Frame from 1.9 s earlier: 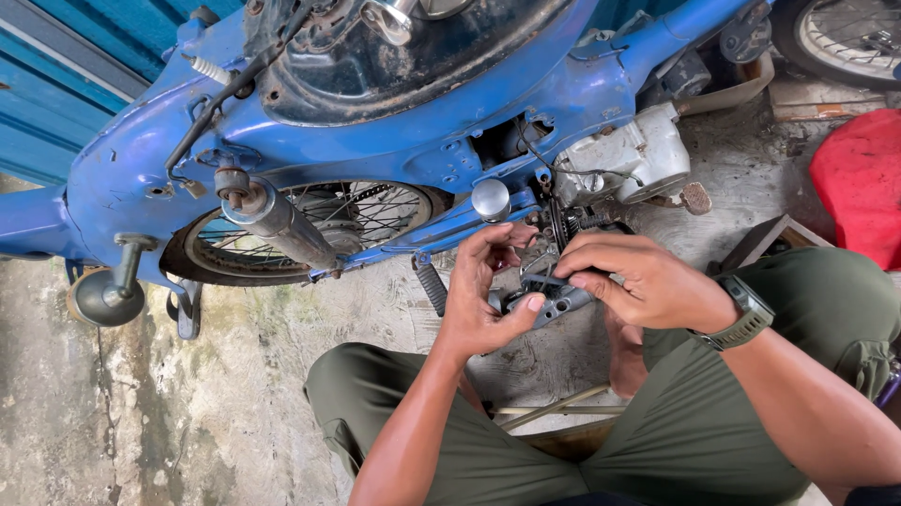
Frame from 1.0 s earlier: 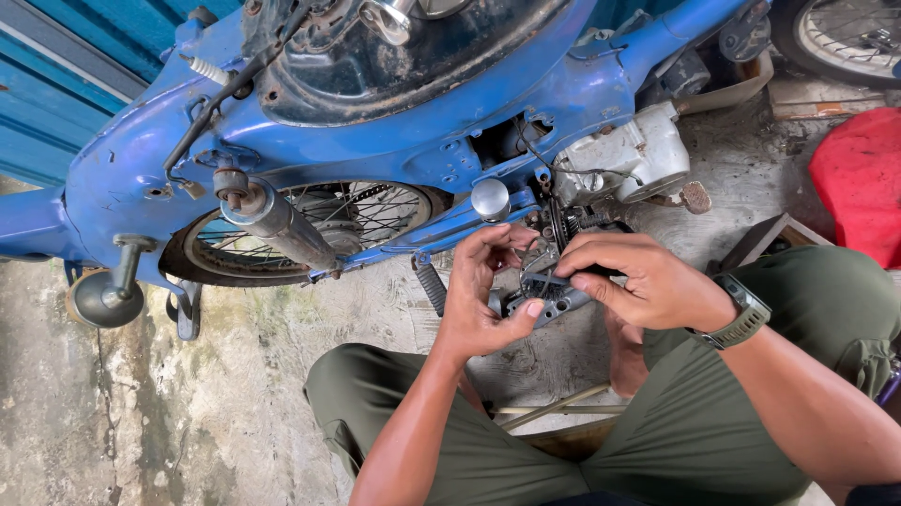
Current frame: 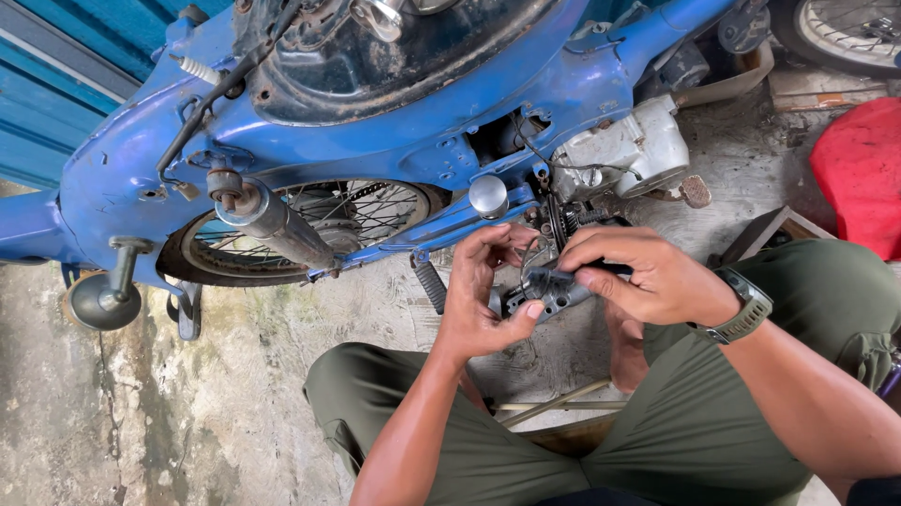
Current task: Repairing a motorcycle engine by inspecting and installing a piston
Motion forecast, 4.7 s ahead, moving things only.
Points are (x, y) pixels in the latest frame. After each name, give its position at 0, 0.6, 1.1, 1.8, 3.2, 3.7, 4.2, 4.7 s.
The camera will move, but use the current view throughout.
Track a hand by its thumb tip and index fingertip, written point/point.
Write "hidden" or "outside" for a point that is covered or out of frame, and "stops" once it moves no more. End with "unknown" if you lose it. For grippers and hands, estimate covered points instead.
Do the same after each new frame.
blue toothbrush with dark bristles: (562, 274) (559, 273) (561, 268) (560, 269) (567, 240) (556, 253) stops
left hand: (544, 305)/(502, 228) (539, 300)/(497, 226) (537, 296)/(492, 223) (537, 291)/(493, 222) (536, 271)/(500, 218) (542, 273)/(503, 221) (552, 277)/(526, 222) (549, 271)/(518, 214)
right hand: (579, 271)/(565, 273) (574, 268)/(562, 274) (576, 267)/(561, 270) (574, 266)/(559, 267) (588, 237)/(579, 233) (577, 247)/(565, 246) (581, 245)/(569, 244) (578, 248)/(571, 250)

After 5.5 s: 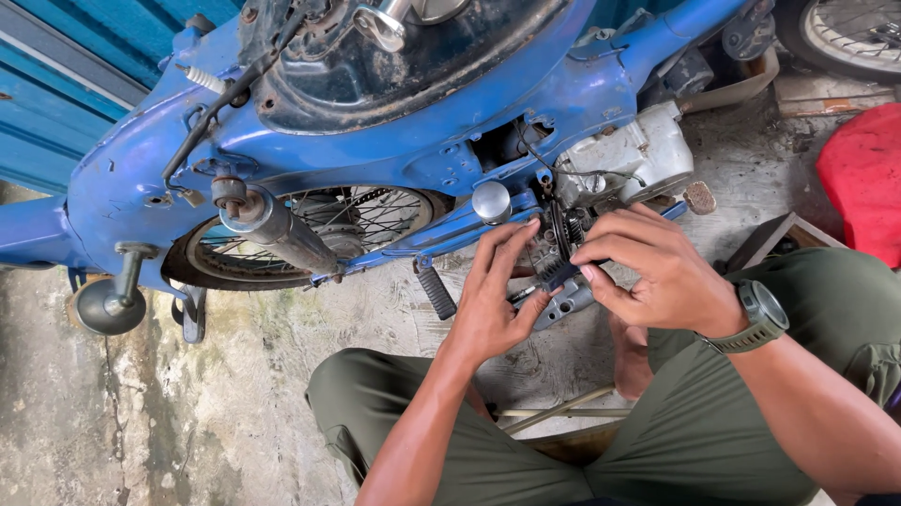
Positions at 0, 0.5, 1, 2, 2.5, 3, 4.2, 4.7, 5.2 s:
blue toothbrush with dark bristles: (566, 271) (584, 239) (582, 250) (585, 246) (585, 244) (567, 270) (579, 257) (592, 235) (594, 236)
left hand: (550, 283)/(537, 223) (548, 280)/(533, 219) (538, 277)/(526, 228) (540, 279)/(522, 228) (539, 278)/(517, 226) (541, 277)/(525, 230) (544, 279)/(542, 284) (540, 277)/(536, 282) (539, 276)/(533, 282)
right hand: (583, 263)/(579, 264) (606, 235)/(598, 229) (600, 247)/(594, 240) (603, 236)/(596, 235) (604, 244)/(599, 236) (585, 269)/(577, 260) (597, 249)/(590, 244) (612, 227)/(605, 228) (618, 228)/(609, 227)

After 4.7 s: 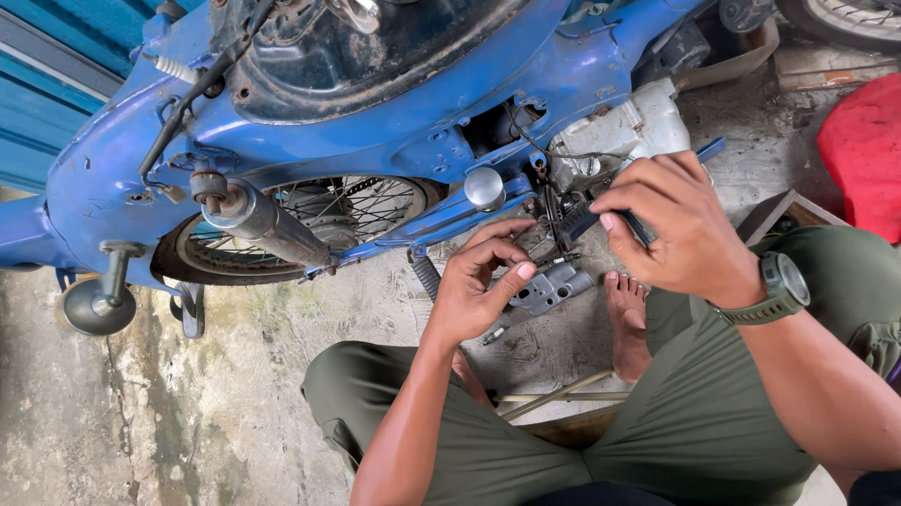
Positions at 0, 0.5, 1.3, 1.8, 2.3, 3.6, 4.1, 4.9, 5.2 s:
blue toothbrush with dark bristles: (583, 221) (585, 222) (574, 232) (576, 227) (585, 215) (563, 251) (574, 233) (563, 252) (567, 250)
right hand: (604, 211)/(597, 213) (610, 212)/(600, 211) (593, 229)/(587, 222) (598, 222)/(591, 217) (609, 212)/(601, 206) (582, 245)/(577, 238) (592, 224)/(589, 221) (581, 241)/(575, 240) (587, 240)/(579, 237)

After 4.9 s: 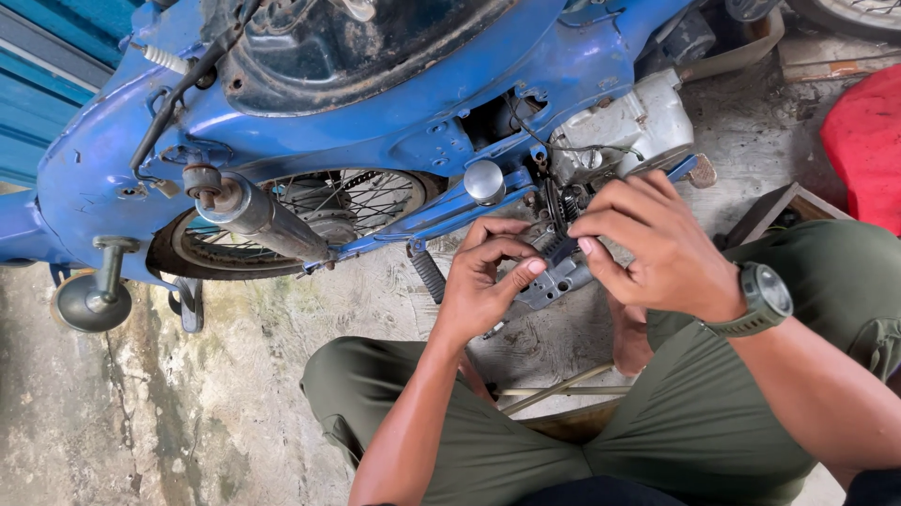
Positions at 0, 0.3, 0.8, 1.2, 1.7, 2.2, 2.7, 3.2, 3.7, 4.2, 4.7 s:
blue toothbrush with dark bristles: (565, 247) (569, 245) (580, 223) (586, 216) (580, 226) (580, 228) (582, 220) (577, 229) (569, 244) (580, 227) (576, 229)
left hand: (540, 264)/(537, 258) (541, 263)/(539, 259) (538, 263)/(538, 258) (526, 264)/(540, 236) (532, 258)/(535, 257) (533, 251)/(535, 252) (528, 251)/(541, 240) (534, 258)/(542, 252) (532, 256)/(538, 250) stops
right hand: (583, 236)/(577, 236) (589, 235)/(581, 232) (600, 214)/(592, 212) (608, 206)/(598, 204) (602, 219)/(595, 215) (602, 221)/(590, 220) (603, 210)/(594, 210) (600, 222)/(592, 220) (588, 233)/(581, 233) (602, 220)/(594, 216) (599, 222)/(589, 218)

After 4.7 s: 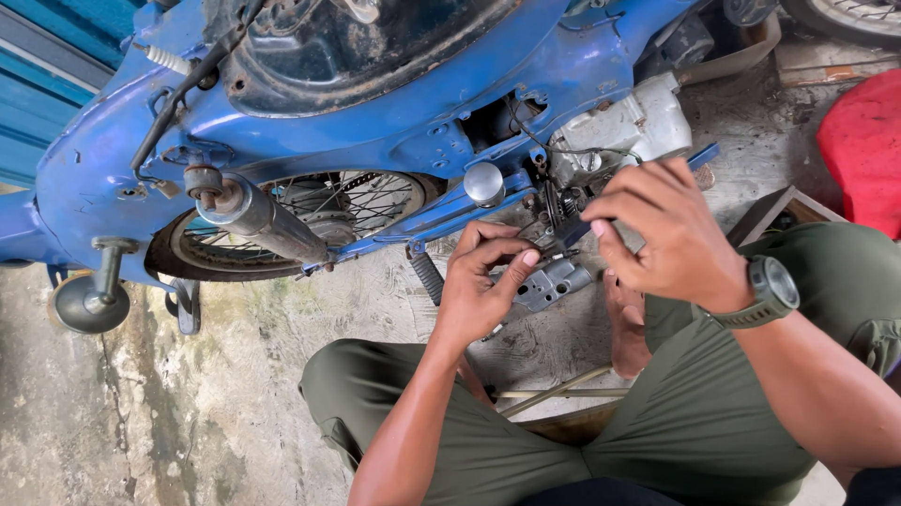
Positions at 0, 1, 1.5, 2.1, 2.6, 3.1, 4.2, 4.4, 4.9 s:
blue toothbrush with dark bristles: (576, 231) (582, 225) (570, 238) (582, 222) (579, 226) (561, 250) (563, 250) (584, 222) (589, 219)
right hand: (599, 224)/(588, 220) (603, 219)/(597, 216) (588, 227)/(581, 226) (602, 215)/(596, 213) (598, 218)/(594, 218) (576, 243)/(574, 238) (580, 243)/(574, 237) (605, 216)/(597, 213) (613, 209)/(601, 209)

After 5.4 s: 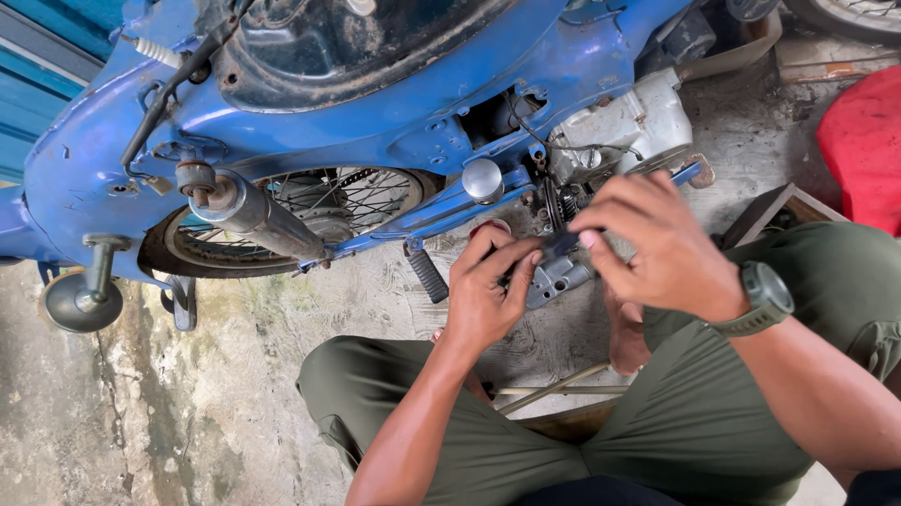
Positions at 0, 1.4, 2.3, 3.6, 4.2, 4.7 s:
blue toothbrush with dark bristles: (566, 240) (579, 224) (566, 235) (568, 246) (571, 243) (570, 225)
left hand: (535, 253)/(542, 240) (528, 250)/(533, 234) (537, 256)/(540, 250) (535, 264)/(524, 235) stops
right hand: (583, 236)/(576, 230) (604, 215)/(591, 212) (586, 233)/(572, 223) (582, 253)/(566, 238) (584, 254)/(571, 233) (585, 234)/(575, 215)

